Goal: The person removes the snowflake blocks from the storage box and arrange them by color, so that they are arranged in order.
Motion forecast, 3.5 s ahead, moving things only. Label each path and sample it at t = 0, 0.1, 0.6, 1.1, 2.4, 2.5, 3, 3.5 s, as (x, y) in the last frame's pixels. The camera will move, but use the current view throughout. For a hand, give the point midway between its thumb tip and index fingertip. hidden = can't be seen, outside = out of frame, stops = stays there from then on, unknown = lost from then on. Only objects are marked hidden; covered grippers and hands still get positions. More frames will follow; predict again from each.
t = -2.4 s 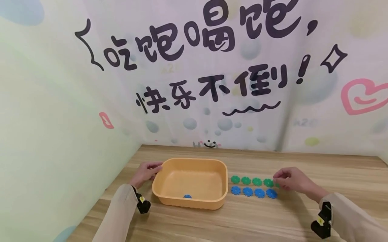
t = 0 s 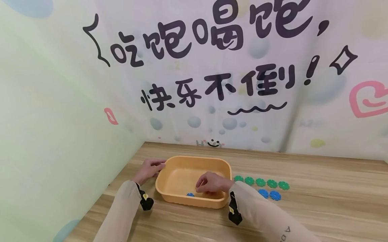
blue snowflake block: (190, 195) (190, 195) (191, 195) (190, 192) (271, 181) (277, 184) (292, 196) (289, 196)
right hand: (196, 189) (195, 191) (189, 197) (190, 193) (268, 176) (275, 180) (291, 194) (289, 194)

